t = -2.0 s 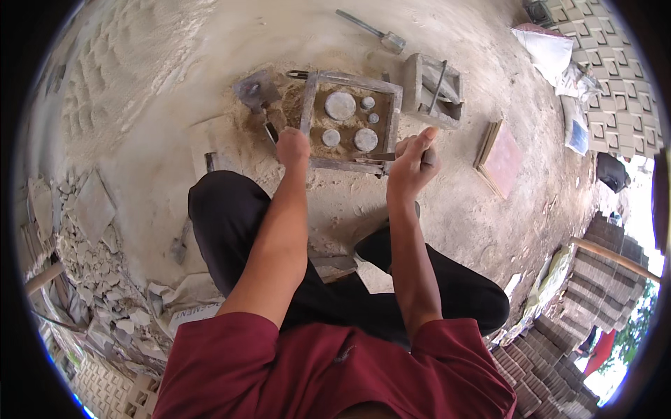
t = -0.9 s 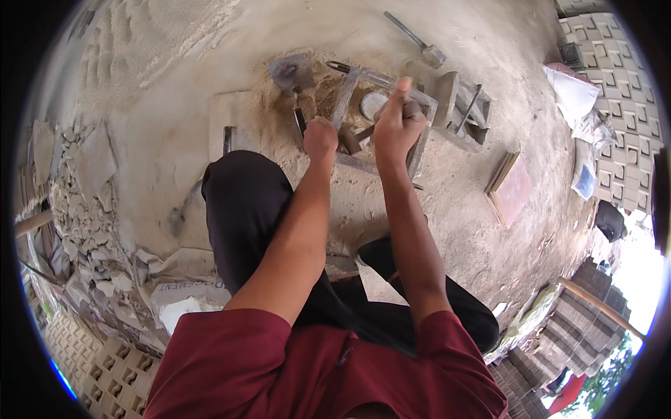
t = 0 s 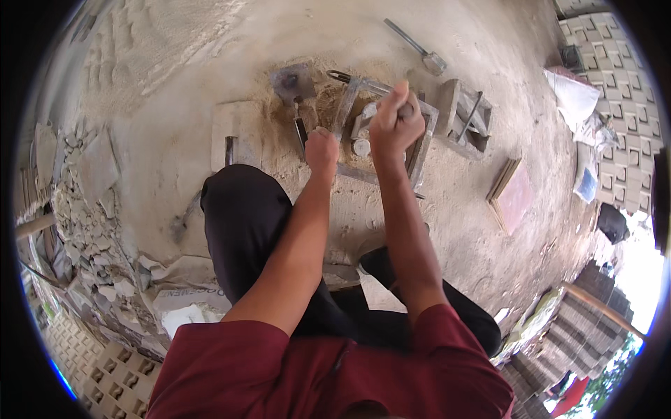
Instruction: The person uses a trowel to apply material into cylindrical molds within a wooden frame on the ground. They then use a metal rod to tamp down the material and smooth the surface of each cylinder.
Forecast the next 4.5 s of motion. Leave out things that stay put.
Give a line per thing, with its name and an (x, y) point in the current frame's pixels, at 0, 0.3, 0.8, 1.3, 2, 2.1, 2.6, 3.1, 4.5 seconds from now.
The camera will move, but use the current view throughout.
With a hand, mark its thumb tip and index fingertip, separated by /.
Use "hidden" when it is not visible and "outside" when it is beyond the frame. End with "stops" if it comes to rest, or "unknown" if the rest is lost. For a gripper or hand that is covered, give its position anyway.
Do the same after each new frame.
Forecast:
wooden mallet-shaped hand rammer: (373, 119) (382, 101) (385, 117) (421, 147) (428, 122) (425, 110) (414, 97) (441, 111) (470, 133)
left hand: (329, 133)/(326, 143) (326, 131)/(327, 144) (322, 131)/(325, 143) (321, 131)/(321, 142) (320, 129)/(320, 141) (319, 129)/(320, 141) (318, 132)/(320, 144) (321, 130)/(322, 142) (334, 119)/(327, 125)
right hand: (407, 86)/(394, 111) (406, 62)/(393, 87) (398, 83)/(402, 115) (446, 120)/(446, 140) (471, 91)/(456, 110) (457, 72)/(447, 93) (431, 74)/(438, 91) (468, 89)/(463, 110) (525, 111)/(513, 118)

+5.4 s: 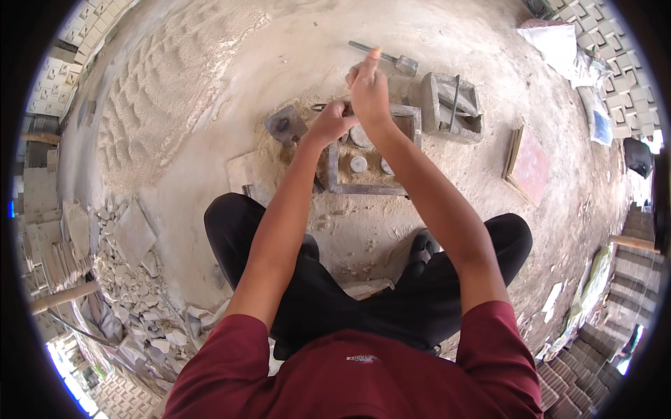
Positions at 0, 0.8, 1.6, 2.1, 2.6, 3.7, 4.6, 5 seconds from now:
wooden mallet-shaped hand rammer: (350, 106) (323, 133) (316, 152) (320, 147) (332, 139) (332, 120) (354, 151) (351, 161)
left hand: (356, 107)/(353, 109) (333, 114)/(330, 136) (317, 116)/(317, 140) (337, 126)/(332, 147) (343, 136)/(338, 157) (353, 120)/(346, 121) (316, 131)/(325, 143) (316, 131)/(325, 147)
right hand: (374, 44)/(350, 77) (485, 119)/(477, 118) (432, 148)/(436, 130) (431, 162)/(432, 146) (427, 168)/(431, 149) (367, 113)/(379, 88) (384, 124)/(389, 147) (373, 154)/(377, 174)

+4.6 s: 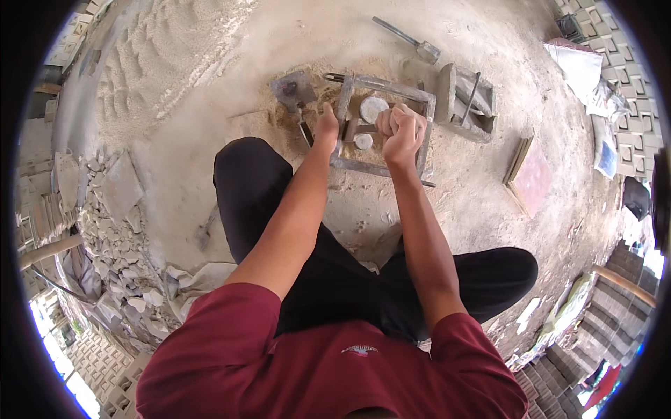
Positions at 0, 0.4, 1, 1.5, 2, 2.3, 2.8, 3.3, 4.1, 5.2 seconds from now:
wooden mallet-shaped hand rammer: (370, 129) (366, 138) (360, 105) (366, 73) (367, 67) (374, 70) (377, 70) (367, 77) (356, 144) (355, 98)
left hand: (329, 101)/(335, 115) (328, 102)/(334, 120) (325, 95)/(332, 113) (325, 96)/(331, 114) (324, 97)/(330, 115) (324, 96)/(329, 114) (324, 97)/(329, 115) (322, 97)/(324, 113) (317, 117)/(324, 135) (323, 119)/(331, 139)
right hand: (407, 107)/(407, 131) (390, 135)/(390, 157) (385, 90)/(383, 116) (395, 44)/(398, 65) (388, 31)/(392, 53) (404, 32)/(408, 53) (406, 41)/(408, 66) (399, 51)/(396, 74) (374, 133)/(374, 157) (374, 67)/(372, 94)

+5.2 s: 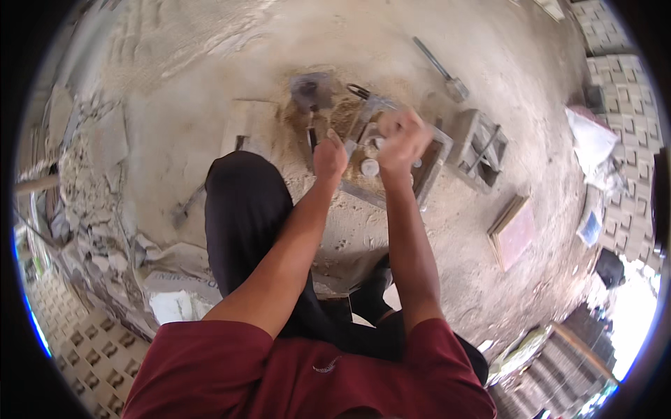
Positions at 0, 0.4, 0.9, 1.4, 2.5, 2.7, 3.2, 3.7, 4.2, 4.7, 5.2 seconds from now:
wooden mallet-shaped hand rammer: (382, 136) (392, 118) (395, 98) (408, 116) (385, 106) (383, 111) (382, 115) (376, 126) (366, 114) (352, 115) (357, 108)
left hand: (332, 132)/(334, 153) (331, 131)/(332, 152) (329, 132)/(330, 154) (329, 131)/(330, 152) (330, 131)/(331, 155) (327, 132)/(329, 156) (328, 132)/(329, 154) (330, 131)/(331, 154) (322, 99)/(343, 102) (335, 64)/(342, 92) (357, 72)/(357, 99)
right hand: (413, 110)/(400, 136) (420, 83)/(412, 112) (442, 61)/(430, 88) (453, 81)/(444, 107) (378, 38)/(383, 72) (372, 39)/(375, 73) (378, 54)/(381, 84) (349, 57)/(359, 89) (354, 49)/(346, 78) (504, 202)/(495, 197) (482, 225)/(483, 223)

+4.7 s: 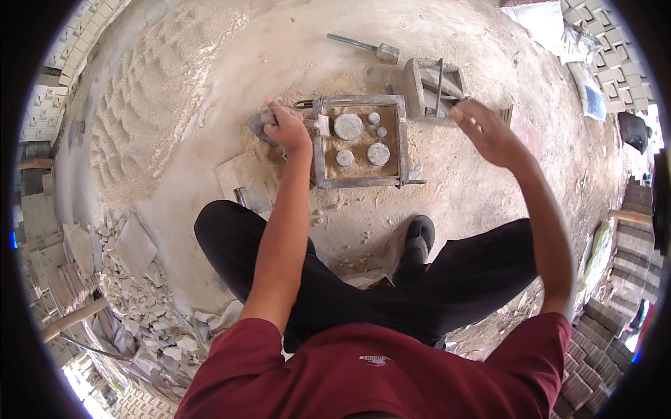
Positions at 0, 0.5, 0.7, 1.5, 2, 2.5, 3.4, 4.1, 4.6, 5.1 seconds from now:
wooden mallet-shaped hand rammer: (305, 124) (306, 116) (311, 117) (315, 133) (347, 125) (348, 142) (345, 112) (340, 139) (341, 143) (349, 149)
left hand: (270, 94)/(288, 111) (290, 90)/(303, 110) (297, 87)/(310, 107) (298, 101)/(311, 116) (362, 124)/(348, 120) (320, 158)/(323, 161) (323, 169)/(322, 169) (323, 158)/(321, 152) (320, 165)/(323, 162) (314, 175)/(319, 162)
right hand: (458, 114)/(458, 117) (460, 148)/(466, 148) (464, 150)/(471, 151) (463, 154)/(470, 153) (356, 122)/(360, 103) (358, 109)/(357, 139) (341, 65)/(349, 89) (340, 102)/(345, 128) (332, 107)/(340, 131) (354, 114)/(355, 139)

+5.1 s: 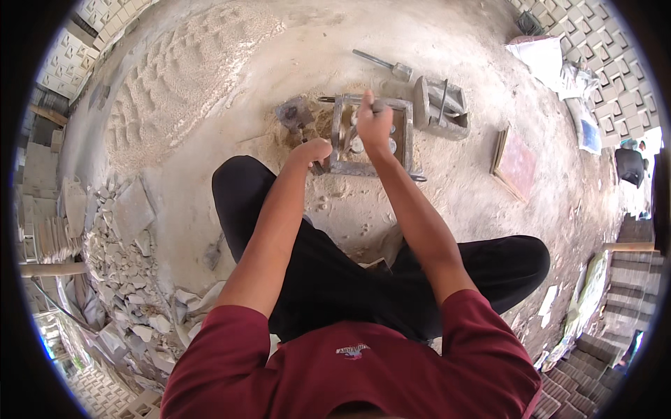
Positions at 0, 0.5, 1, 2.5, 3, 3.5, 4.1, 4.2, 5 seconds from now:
wooden mallet-shaped hand rammer: (360, 125) (359, 132) (359, 127) (370, 144) (375, 163) (367, 166) (351, 160) (353, 156) (384, 142)
left hand: (320, 164)/(326, 154) (328, 150)/(328, 151) (327, 148)/(327, 154) (326, 140)/(328, 147) (330, 128)/(329, 145) (322, 128)/(328, 137) (325, 132)/(330, 148) stops
right hand: (367, 95)/(365, 117) (360, 101)/(357, 125) (358, 101)/(358, 123) (357, 128)/(355, 146) (364, 144)/(363, 159) (363, 157)/(364, 174) (340, 166)/(349, 178) (344, 159)/(350, 173) (395, 124)/(396, 147)

